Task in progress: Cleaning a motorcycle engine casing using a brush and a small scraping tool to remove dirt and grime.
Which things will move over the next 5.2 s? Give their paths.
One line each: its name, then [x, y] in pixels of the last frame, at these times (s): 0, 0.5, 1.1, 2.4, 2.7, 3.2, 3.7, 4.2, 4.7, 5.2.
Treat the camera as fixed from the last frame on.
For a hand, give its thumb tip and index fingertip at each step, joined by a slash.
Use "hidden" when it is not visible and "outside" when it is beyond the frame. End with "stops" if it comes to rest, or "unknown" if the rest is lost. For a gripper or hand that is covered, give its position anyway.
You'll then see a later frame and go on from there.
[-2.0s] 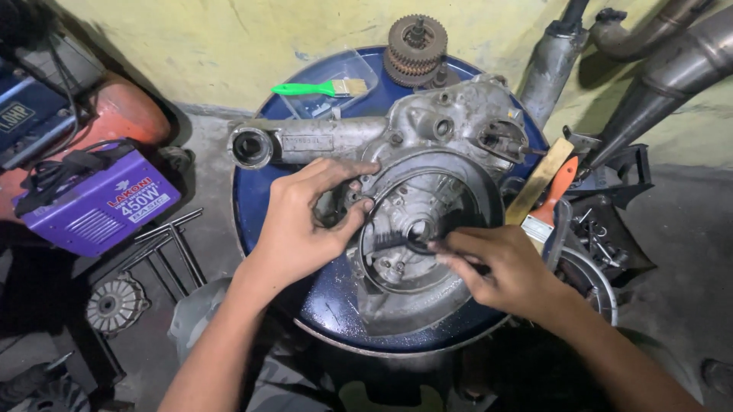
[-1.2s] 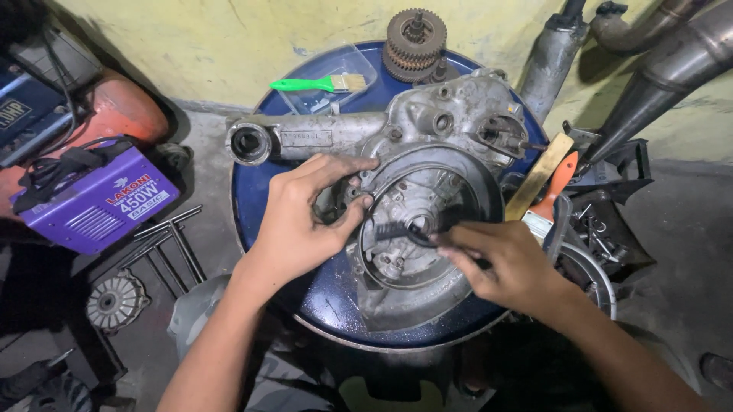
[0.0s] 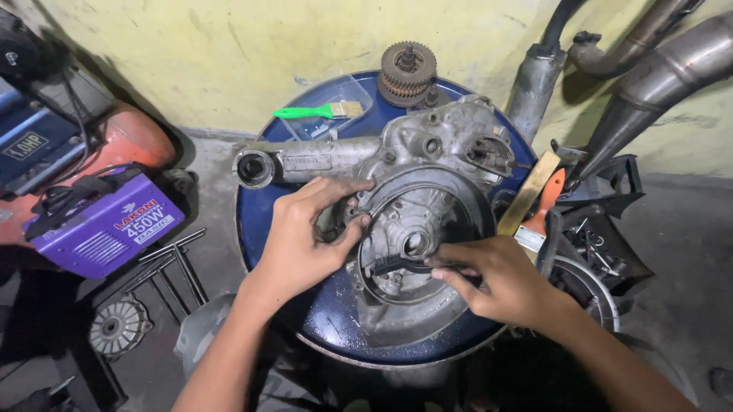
small black wire brush: [424, 265] [443, 225] [457, 214] [448, 222] [459, 216] [456, 217] [444, 225] [441, 231] [443, 233] [450, 226]
right hand: [437, 270]/[437, 275] [459, 232]/[451, 228] [479, 223]/[468, 217] [461, 238]/[451, 234] [481, 223]/[472, 216] [473, 230]/[466, 228] [456, 239]/[451, 241] [456, 244]/[450, 243] [455, 246]/[458, 253] [476, 237]/[467, 244]

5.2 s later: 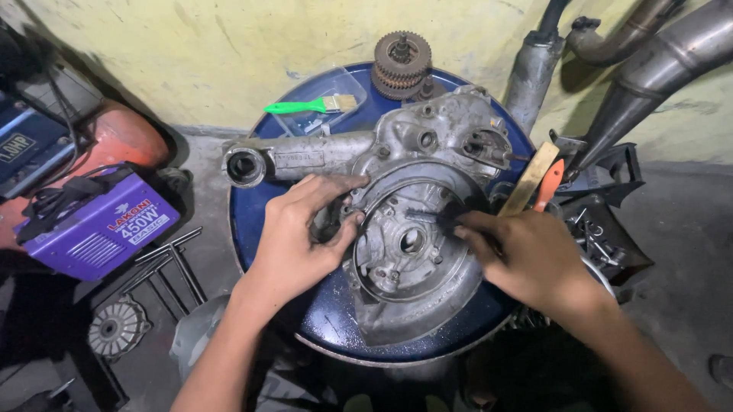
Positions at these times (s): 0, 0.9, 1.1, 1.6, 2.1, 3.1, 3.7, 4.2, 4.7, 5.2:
small black wire brush: [448, 222] [447, 216] [444, 219] [456, 277] [459, 257] [471, 248] [452, 276] [461, 273] [373, 338] hidden
left hand: [356, 214]/[365, 184] [356, 214]/[367, 184] [357, 214]/[366, 184] [355, 212]/[364, 184] [353, 213]/[363, 186] [355, 214]/[362, 187] [348, 210]/[364, 186] [308, 204]/[321, 192] [301, 222]/[313, 209] [294, 230]/[304, 218]
right hand: [474, 232]/[465, 240] [471, 235]/[455, 224] [462, 233]/[448, 227] [469, 290]/[494, 298] [461, 262]/[471, 264] [478, 261]/[480, 254] [454, 286]/[463, 273] [464, 282]/[465, 264] [392, 353]/[366, 334] [286, 244]/[296, 232]

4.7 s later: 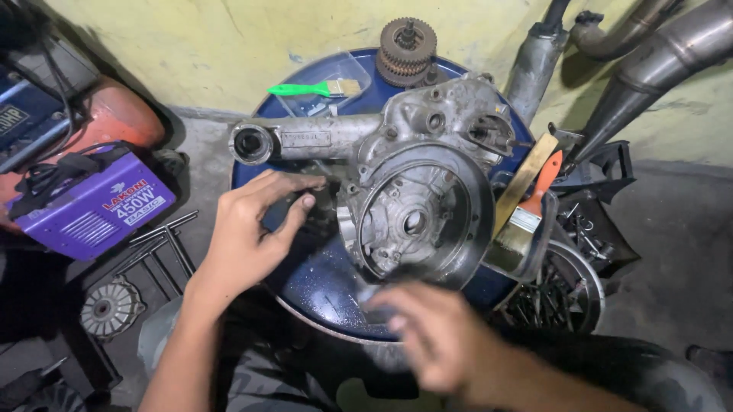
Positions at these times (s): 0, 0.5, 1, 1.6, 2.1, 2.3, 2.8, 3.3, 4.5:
small black wire brush: [378, 311] hidden hidden [465, 190] [461, 193] [464, 192] [471, 211] [470, 202] [468, 196]
left hand: [310, 197]/[322, 186] [303, 205]/[313, 195] [295, 196]/[294, 153] [346, 212]/[340, 168] [328, 183]/[332, 154] [357, 204]/[356, 158] [375, 228]/[367, 157] [374, 230]/[365, 159] [373, 224]/[366, 156]
right hand: [397, 324]/[371, 308] [288, 225]/[298, 214] [296, 273]/[287, 249] [492, 210]/[469, 201] [483, 211]/[476, 210] [486, 209]/[477, 207] [482, 224]/[475, 217] [482, 213]/[477, 208] [501, 208]/[480, 199]

